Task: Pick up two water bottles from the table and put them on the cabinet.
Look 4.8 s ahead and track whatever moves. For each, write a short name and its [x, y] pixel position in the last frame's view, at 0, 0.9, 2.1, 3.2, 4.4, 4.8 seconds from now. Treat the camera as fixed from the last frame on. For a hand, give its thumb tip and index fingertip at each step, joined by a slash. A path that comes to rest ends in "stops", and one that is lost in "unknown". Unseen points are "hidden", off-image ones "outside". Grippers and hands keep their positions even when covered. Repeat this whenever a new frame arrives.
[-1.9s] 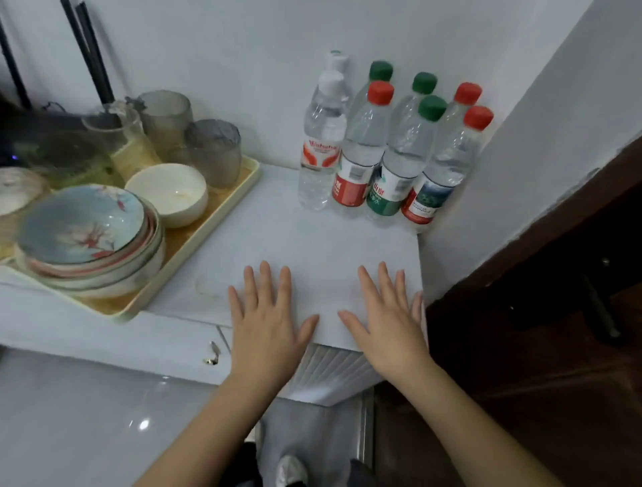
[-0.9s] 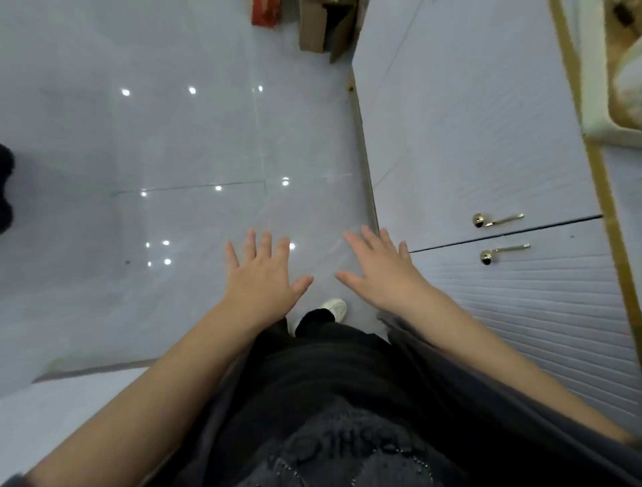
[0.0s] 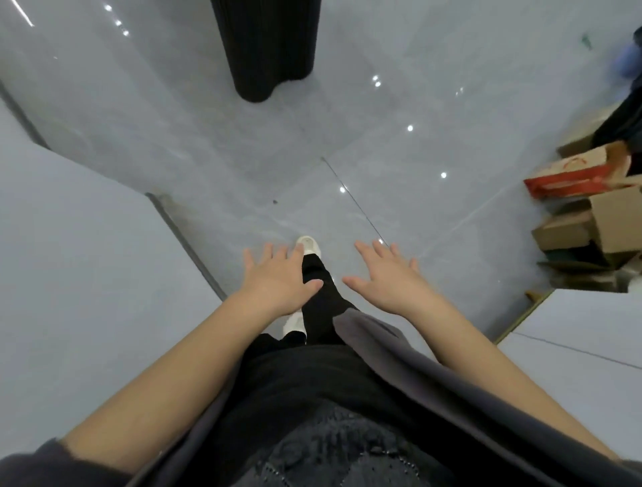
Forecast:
left hand: [320, 276]/[298, 240] [149, 47]/[135, 42] outside outside outside outside
right hand: [345, 273]/[358, 239] [169, 29]/[186, 8] outside outside outside outside

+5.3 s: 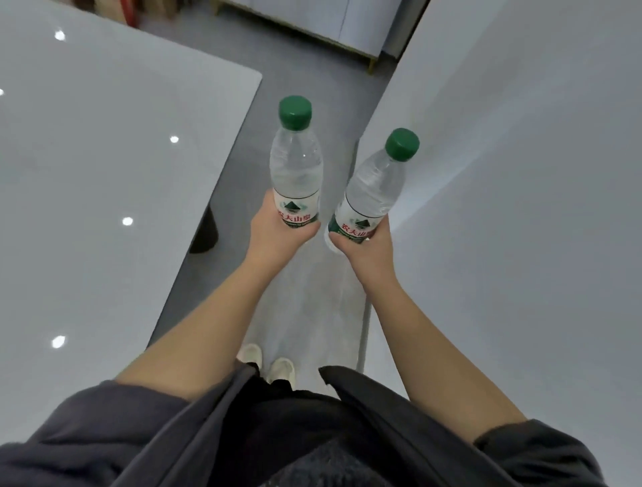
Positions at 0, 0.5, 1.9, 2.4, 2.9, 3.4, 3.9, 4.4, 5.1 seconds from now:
green-capped water bottle: [296, 173] outside outside outside outside outside outside outside outside
green-capped water bottle: [369, 193] outside outside outside outside outside outside outside outside
left hand: [321, 222]/[296, 197] outside outside outside outside outside outside outside outside
right hand: [331, 237]/[358, 209] outside outside outside outside outside outside outside outside

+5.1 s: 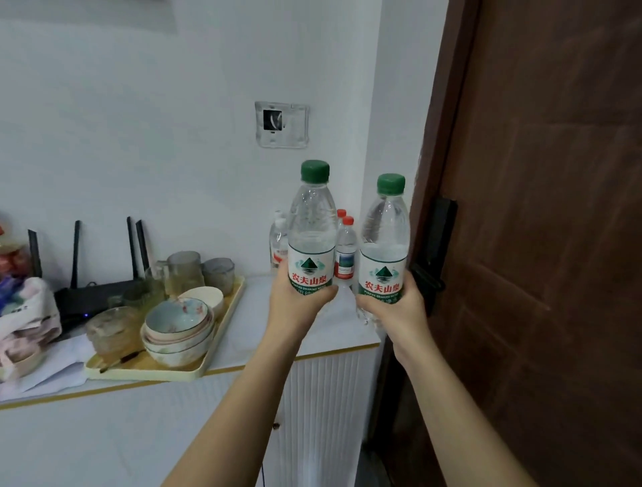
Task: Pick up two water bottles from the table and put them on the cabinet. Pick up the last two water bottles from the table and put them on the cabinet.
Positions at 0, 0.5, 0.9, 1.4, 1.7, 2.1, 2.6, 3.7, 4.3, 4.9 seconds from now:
green-capped water bottle: [312, 239] [316, 258] [322, 270] [323, 269] [328, 263] [328, 263] [327, 262] hidden hidden hidden
green-capped water bottle: [383, 251] [362, 257] [354, 265] [354, 263] [352, 259] [352, 259] [351, 259] hidden hidden hidden
left hand: [334, 291]/[315, 259] [331, 288]/[317, 271] [336, 294]/[319, 283] [336, 300]/[319, 285] [339, 293]/[326, 279] [339, 292]/[326, 279] [326, 321]/[298, 304] outside unknown
right hand: [353, 299]/[377, 267] [346, 290]/[361, 271] [344, 296]/[354, 280] [343, 296]/[354, 282] [344, 293]/[349, 276] [344, 293]/[348, 277] [347, 315]/[359, 292] outside unknown

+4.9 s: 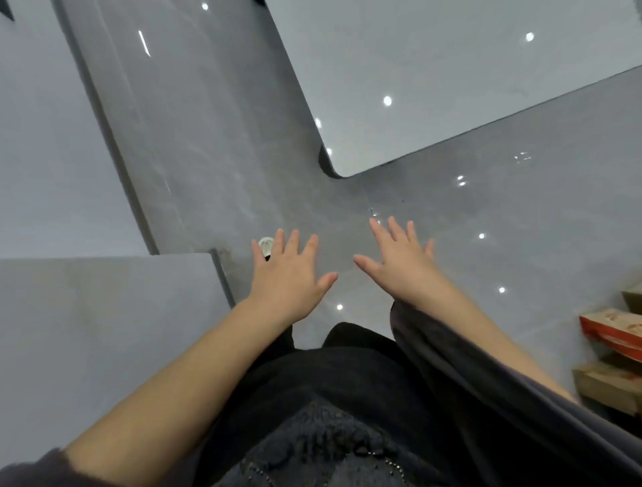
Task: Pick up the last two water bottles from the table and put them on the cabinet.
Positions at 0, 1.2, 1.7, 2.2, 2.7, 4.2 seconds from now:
left hand: [335, 266]/[314, 228] outside outside outside outside outside
right hand: [354, 253]/[373, 214] outside outside outside outside outside

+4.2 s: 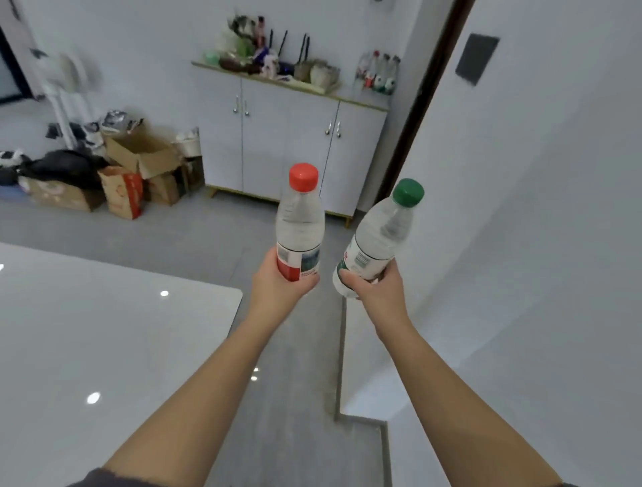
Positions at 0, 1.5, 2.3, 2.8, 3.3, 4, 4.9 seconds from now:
green-capped water bottle: [376, 241] [403, 33] [367, 30] [365, 47] [370, 59] [370, 74] [368, 74]
red-capped water bottle: [300, 227] [349, 27] [339, 23] [339, 42] [348, 57] [356, 76] [357, 81]
left hand: [319, 278]/[300, 255] [361, 67]/[343, 43] [346, 49]/[337, 34] [343, 63]/[336, 50] [352, 73]/[346, 62] [359, 88]/[354, 83] [361, 91]/[355, 85]
right hand: [340, 275]/[362, 251] [378, 62]/[402, 47] [353, 52]/[364, 42] [353, 64]/[365, 57] [360, 73]/[370, 68] [361, 88]/[369, 85] [362, 93]/[367, 91]

